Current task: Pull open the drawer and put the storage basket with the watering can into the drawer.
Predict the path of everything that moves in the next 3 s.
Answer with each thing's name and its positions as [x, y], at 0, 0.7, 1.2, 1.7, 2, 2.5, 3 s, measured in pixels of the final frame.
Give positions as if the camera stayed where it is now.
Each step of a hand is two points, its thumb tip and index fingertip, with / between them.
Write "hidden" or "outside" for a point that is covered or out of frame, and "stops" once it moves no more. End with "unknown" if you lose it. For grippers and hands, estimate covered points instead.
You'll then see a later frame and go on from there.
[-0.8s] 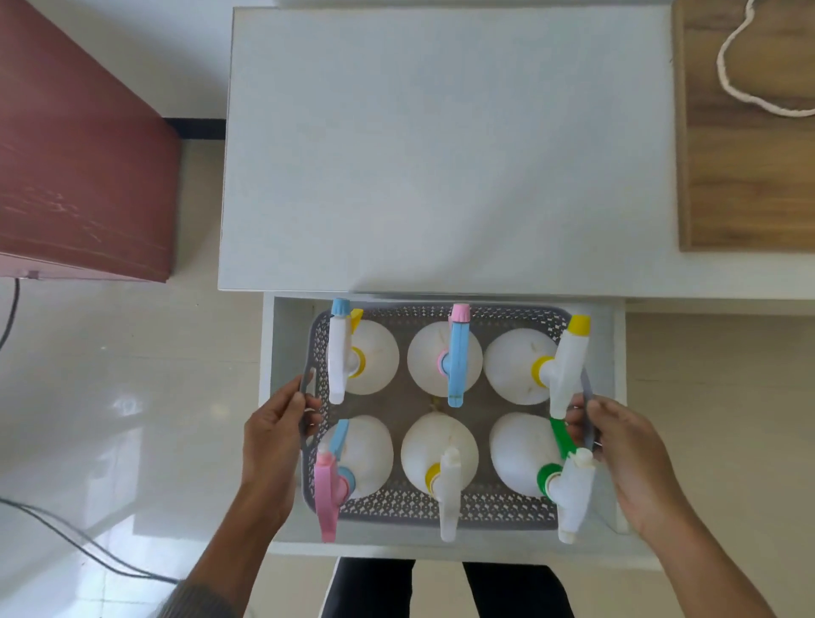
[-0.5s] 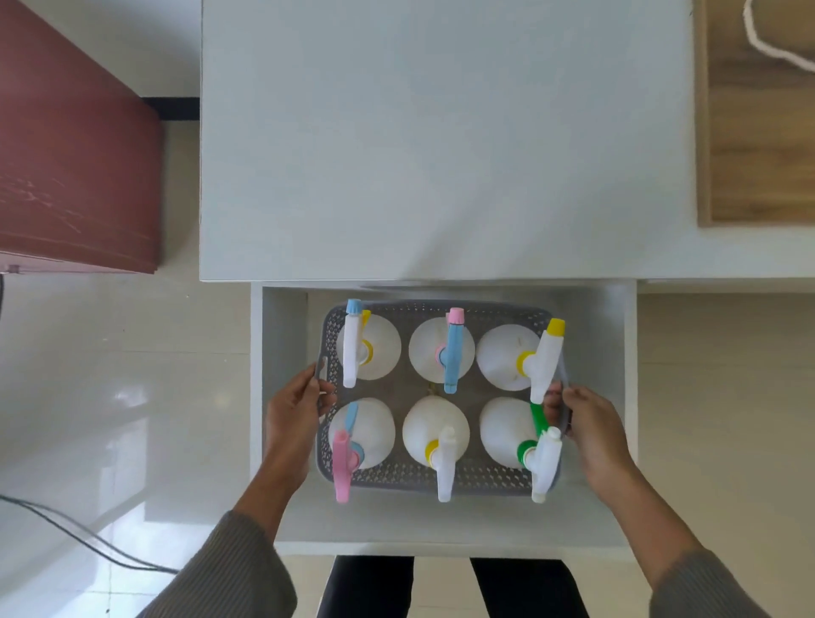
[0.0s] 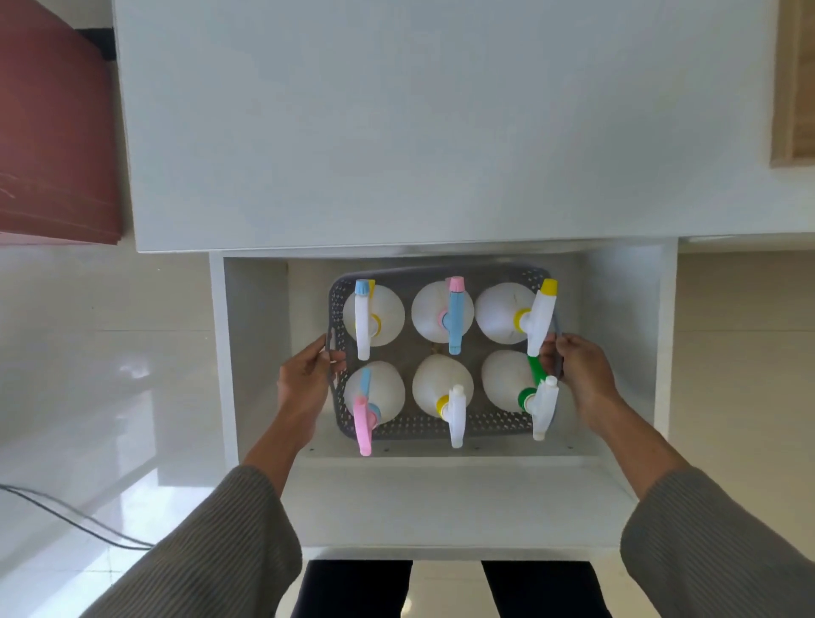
white drawer: [444, 403] [444, 403] [444, 403] [444, 403] [440, 391] [442, 363] [440, 319]
left hand: [325, 355]/[331, 339] [330, 349]/[331, 328] [337, 396]/[330, 374] [349, 603]/[337, 539] [376, 606]/[344, 538] [375, 566]/[343, 493] [380, 466]/[339, 392]
right hand: [561, 345]/[541, 342] [552, 345]/[534, 343] [579, 402]/[573, 397] [502, 612]/[516, 546] [499, 600]/[515, 540] [483, 562]/[514, 496] [472, 453]/[515, 389]

